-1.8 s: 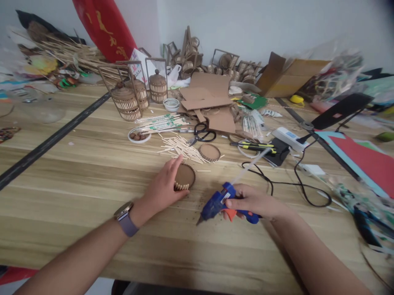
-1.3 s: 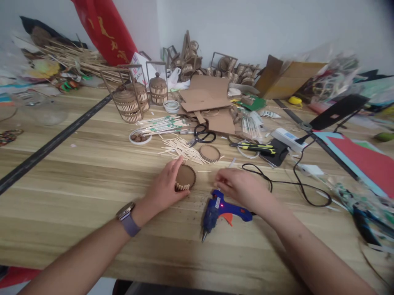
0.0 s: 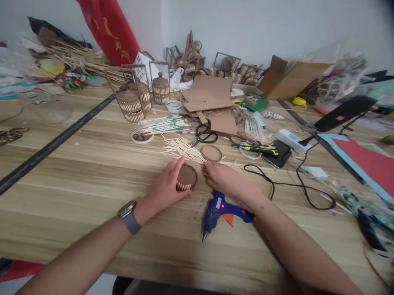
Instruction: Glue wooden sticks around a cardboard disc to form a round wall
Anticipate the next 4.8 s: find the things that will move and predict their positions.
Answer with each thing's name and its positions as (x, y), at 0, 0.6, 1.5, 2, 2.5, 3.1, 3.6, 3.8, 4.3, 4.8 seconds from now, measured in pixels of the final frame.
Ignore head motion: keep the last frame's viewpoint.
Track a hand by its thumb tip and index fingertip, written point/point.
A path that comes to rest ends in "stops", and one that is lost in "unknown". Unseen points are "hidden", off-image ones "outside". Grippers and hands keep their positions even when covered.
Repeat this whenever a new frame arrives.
right hand: (211, 176)/(206, 172) (211, 178)/(208, 182) (172, 293)/(176, 286) (195, 223)/(195, 230) (198, 188)/(194, 191) (194, 188)/(192, 191) (194, 188)/(193, 191) (193, 188)/(192, 191) (212, 194)/(220, 197) (230, 215)/(227, 212)

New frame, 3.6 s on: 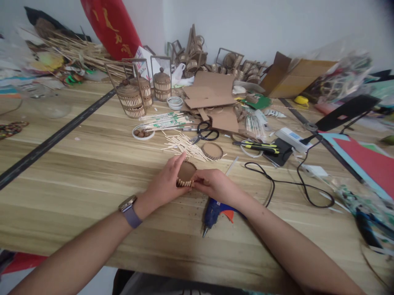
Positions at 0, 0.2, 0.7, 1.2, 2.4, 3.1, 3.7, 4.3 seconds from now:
blue hot glue gun: (216, 208) (216, 208) (216, 208) (216, 204) (222, 189) (220, 190) stops
right hand: (194, 184)/(193, 187) (194, 184)/(193, 187) (213, 190)/(221, 194) (230, 211)/(228, 209) (215, 197)/(209, 191) (213, 197)/(208, 192) stops

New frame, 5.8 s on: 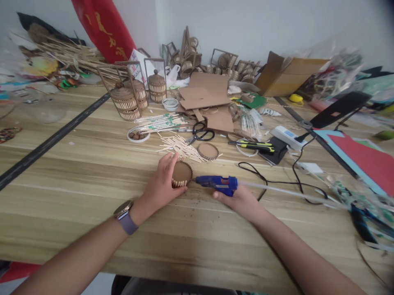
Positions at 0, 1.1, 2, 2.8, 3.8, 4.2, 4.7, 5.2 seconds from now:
blue hot glue gun: (219, 184) (206, 205) (206, 205) (206, 205) (206, 205) (206, 205) (217, 201) (238, 184)
right hand: (211, 193)/(207, 188) (198, 157)/(198, 159) (190, 182)/(186, 186) (193, 184)/(191, 187) (191, 185)/(190, 185) (210, 187)/(216, 187) (237, 206)/(232, 203) (229, 192)/(229, 185)

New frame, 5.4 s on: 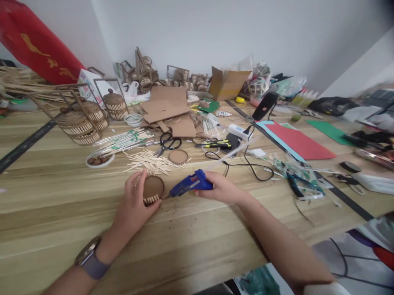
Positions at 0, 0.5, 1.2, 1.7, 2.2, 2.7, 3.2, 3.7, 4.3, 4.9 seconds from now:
blue hot glue gun: (190, 184) (187, 186) (179, 193) (179, 193) (179, 194) (180, 195) (181, 195) (188, 180) (180, 207) (180, 207)
right hand: (194, 193)/(192, 188) (189, 200)/(187, 198) (184, 203)/(193, 204) (183, 204)/(190, 204) (182, 205)/(190, 205) (182, 204)/(189, 204) (182, 203)/(190, 204) (191, 187)/(196, 197) (179, 175)/(180, 177) (168, 175)/(168, 177)

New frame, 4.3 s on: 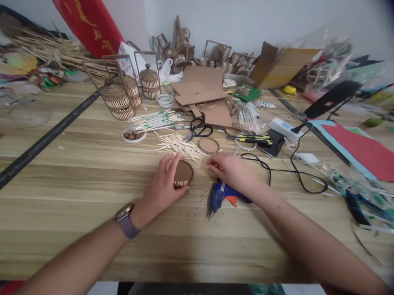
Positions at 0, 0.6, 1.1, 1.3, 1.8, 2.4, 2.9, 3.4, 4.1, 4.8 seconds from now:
blue hot glue gun: (222, 194) (222, 194) (222, 194) (222, 194) (222, 194) (222, 194) (222, 194) (220, 191) (226, 178) (217, 181)
short wooden stick: hidden (199, 159) (191, 182) (191, 182) (189, 183) (189, 182) hidden hidden hidden hidden
right hand: (209, 165)/(209, 167) (198, 163)/(198, 165) (194, 183)/(191, 186) (193, 183)/(192, 187) (192, 182)/(192, 186) (192, 182)/(192, 186) (205, 178)/(207, 177) (237, 195)/(233, 192) (220, 187)/(220, 187) (212, 190)/(206, 184)

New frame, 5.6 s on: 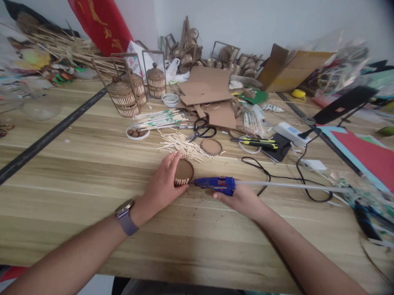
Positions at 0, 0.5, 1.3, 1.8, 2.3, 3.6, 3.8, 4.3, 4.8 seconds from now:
blue hot glue gun: (217, 184) (216, 184) (216, 185) (216, 185) (216, 185) (218, 181) (224, 181) (221, 198) (221, 198)
right hand: (211, 193)/(205, 186) (211, 193)/(204, 184) (210, 192)/(204, 185) (210, 192)/(205, 185) (210, 193)/(207, 187) (211, 188)/(208, 183) (219, 193)/(217, 195) (223, 178)/(228, 185) (200, 158)/(199, 161)

